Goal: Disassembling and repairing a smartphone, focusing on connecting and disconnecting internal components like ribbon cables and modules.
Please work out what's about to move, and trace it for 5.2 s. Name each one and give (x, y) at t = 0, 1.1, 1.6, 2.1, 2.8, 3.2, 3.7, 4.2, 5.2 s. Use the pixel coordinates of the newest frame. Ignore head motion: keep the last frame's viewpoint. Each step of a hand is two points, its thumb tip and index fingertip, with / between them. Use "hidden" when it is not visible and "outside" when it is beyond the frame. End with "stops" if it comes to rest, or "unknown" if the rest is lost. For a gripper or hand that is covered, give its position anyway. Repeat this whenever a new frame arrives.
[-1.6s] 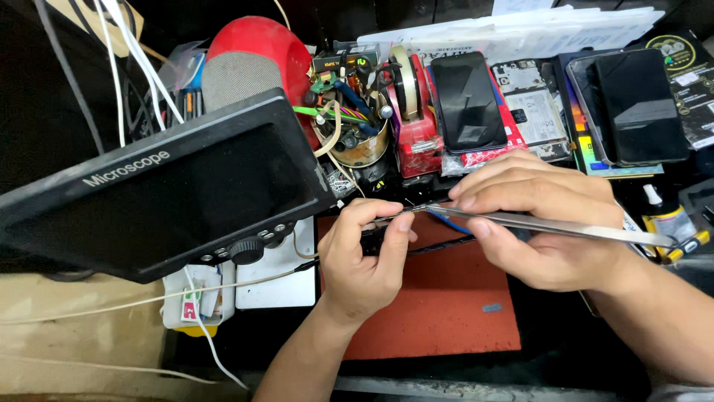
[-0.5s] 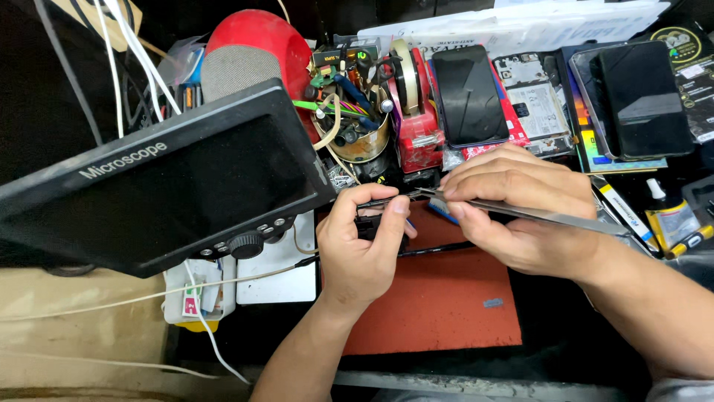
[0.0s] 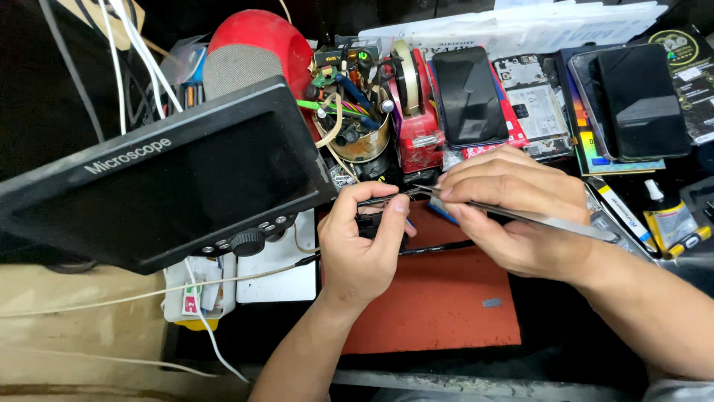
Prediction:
black phone midframe: (437, 220) (431, 219) (433, 218) (446, 228) (453, 234) (453, 232) (450, 228) (450, 226) (441, 246)
long metal tweezers: (520, 214) (503, 231) (537, 206) (474, 213) (482, 218) (479, 214) (469, 214) (488, 199) (496, 218)
left hand: (400, 200)/(394, 193) (400, 199)/(392, 194) (400, 198)/(389, 195) (404, 212)/(405, 192) (411, 212)/(416, 201) (407, 207)/(416, 197) (404, 204)/(405, 197) (359, 192)/(401, 171) (413, 215)/(415, 218)
right hand: (450, 202)/(446, 201) (437, 209)/(434, 209) (473, 192)/(462, 189) (436, 200)/(442, 195) (444, 209)/(443, 196) (444, 205)/(444, 201) (443, 204)/(425, 194) (451, 189)/(446, 182) (438, 210)/(425, 205)

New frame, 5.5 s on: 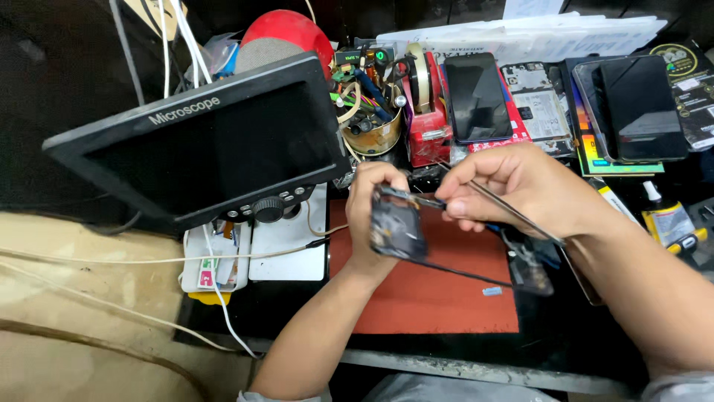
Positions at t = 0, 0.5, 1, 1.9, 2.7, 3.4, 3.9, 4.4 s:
black phone midframe: (457, 240) (475, 207) (465, 210) (455, 216) (450, 218) (455, 230) (426, 255) (474, 249)
long metal tweezers: (502, 204) (527, 200) (498, 204) (490, 203) (482, 206) (481, 217) (529, 253) (479, 257)
left hand: (401, 187)/(400, 189) (375, 193)/(384, 204) (389, 184)/(410, 180) (407, 188)/(410, 173) (403, 187)/(404, 185) (410, 193)/(421, 187) (418, 206)/(424, 202) (456, 207)/(460, 202)
right hand: (452, 211)/(442, 199) (490, 185)/(486, 169) (467, 196)/(451, 182) (456, 195)/(457, 187) (446, 194)/(451, 190) (451, 204)/(437, 191) (514, 236)/(502, 209) (572, 251)/(525, 256)

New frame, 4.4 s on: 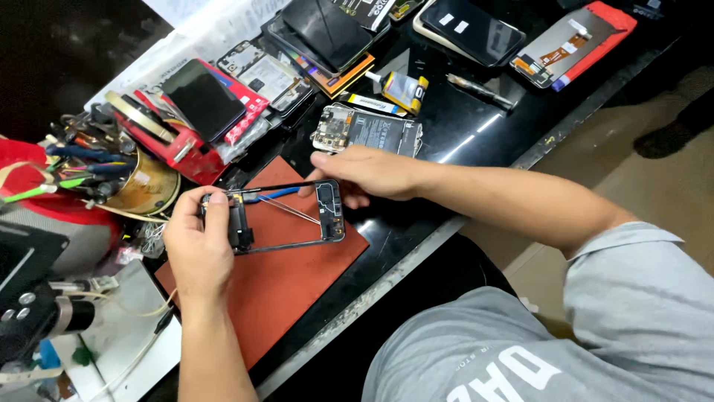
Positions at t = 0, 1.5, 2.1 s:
left hand: (224, 200)/(229, 193) (198, 232)/(199, 230) (213, 283)/(183, 287)
right hand: (315, 164)/(303, 193) (467, 108)/(470, 109) (223, 246)/(196, 234)

